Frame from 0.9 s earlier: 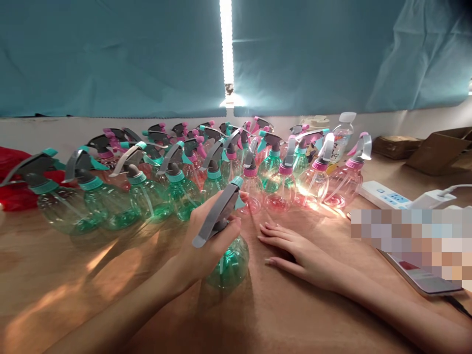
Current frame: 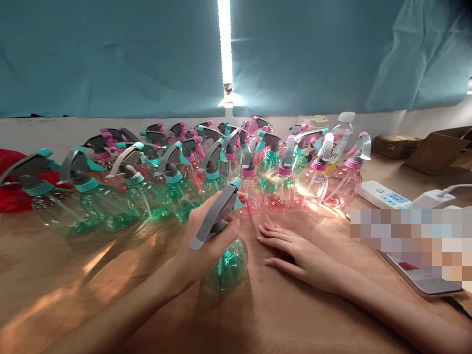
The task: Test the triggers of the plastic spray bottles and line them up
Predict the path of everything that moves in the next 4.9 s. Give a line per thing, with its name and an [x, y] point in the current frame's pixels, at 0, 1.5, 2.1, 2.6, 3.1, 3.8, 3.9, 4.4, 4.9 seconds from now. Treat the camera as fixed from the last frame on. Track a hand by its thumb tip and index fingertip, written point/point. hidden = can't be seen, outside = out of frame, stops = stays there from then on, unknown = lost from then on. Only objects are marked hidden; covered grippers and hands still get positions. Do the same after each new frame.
left hand: [238, 221]/[247, 201] [240, 219]/[248, 200] [240, 218]/[248, 200] [239, 222]/[246, 212] [236, 222]/[241, 217] [238, 220]/[247, 198] [239, 219]/[247, 197] [238, 217]/[240, 208] [238, 216]/[235, 216]

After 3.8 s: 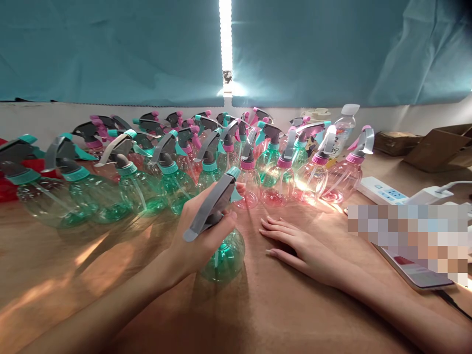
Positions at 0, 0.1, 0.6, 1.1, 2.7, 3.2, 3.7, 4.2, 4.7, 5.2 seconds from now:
left hand: [234, 213]/[244, 190] [235, 212]/[244, 190] [234, 210]/[237, 201] [234, 209]/[231, 209] unknown

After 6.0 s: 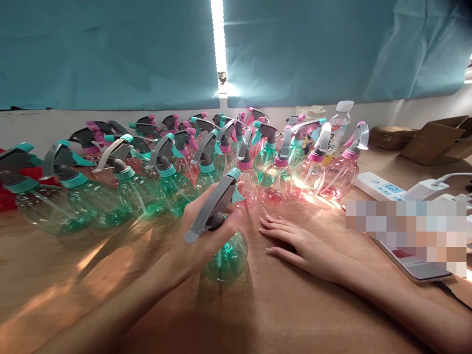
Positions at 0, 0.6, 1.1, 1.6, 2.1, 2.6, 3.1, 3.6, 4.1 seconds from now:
left hand: [237, 210]/[242, 188] [243, 219]/[247, 188] [241, 219]/[245, 190] [234, 218]/[236, 212] [239, 218]/[243, 192] [238, 216]/[245, 187] stops

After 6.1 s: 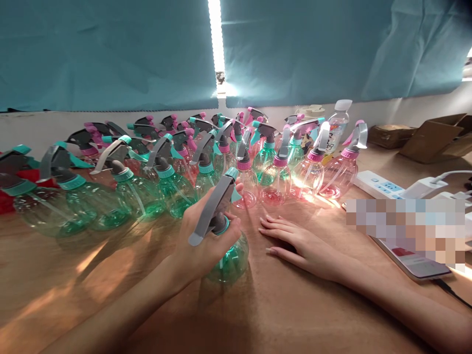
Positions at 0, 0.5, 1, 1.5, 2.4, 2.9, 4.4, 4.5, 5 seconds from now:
green spray bottle: [225, 240] [226, 239] [223, 243] [55, 295] [2, 228] [8, 227] outside stops
green spray bottle: [38, 201] [38, 201] [38, 201] [38, 201] [38, 201] [47, 223] [153, 308] [189, 282] [210, 256]
left hand: [239, 215]/[244, 185] [238, 215]/[242, 185] [236, 221]/[237, 191] [54, 264]/[67, 253] outside outside/[4, 210] [168, 270]/[160, 221] [203, 245]/[195, 211] [220, 220]/[227, 200]
right hand: [271, 254]/[257, 231] [271, 255]/[257, 231] [270, 254]/[257, 233] [209, 257]/[205, 249] [2, 232]/[47, 207] outside/[38, 210] [153, 311]/[164, 284] [184, 293]/[196, 267] [258, 260]/[249, 233]

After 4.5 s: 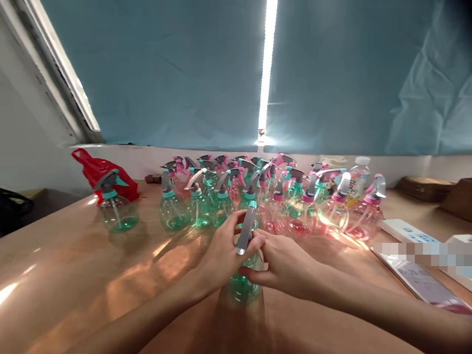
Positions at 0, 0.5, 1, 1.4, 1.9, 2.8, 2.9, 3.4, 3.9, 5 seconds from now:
green spray bottle: [246, 265] [259, 252] [258, 244] stops
left hand: [261, 239]/[254, 218] [269, 228]/[274, 215] [268, 223]/[277, 213] [268, 221]/[276, 215] [266, 222]/[266, 223] [264, 221]/[271, 209] [264, 221]/[271, 209] [265, 221]/[271, 209] stops
right hand: [240, 274]/[248, 260] [289, 275]/[281, 251] [293, 275]/[283, 251] [285, 269]/[277, 248] [280, 264]/[272, 248] stops

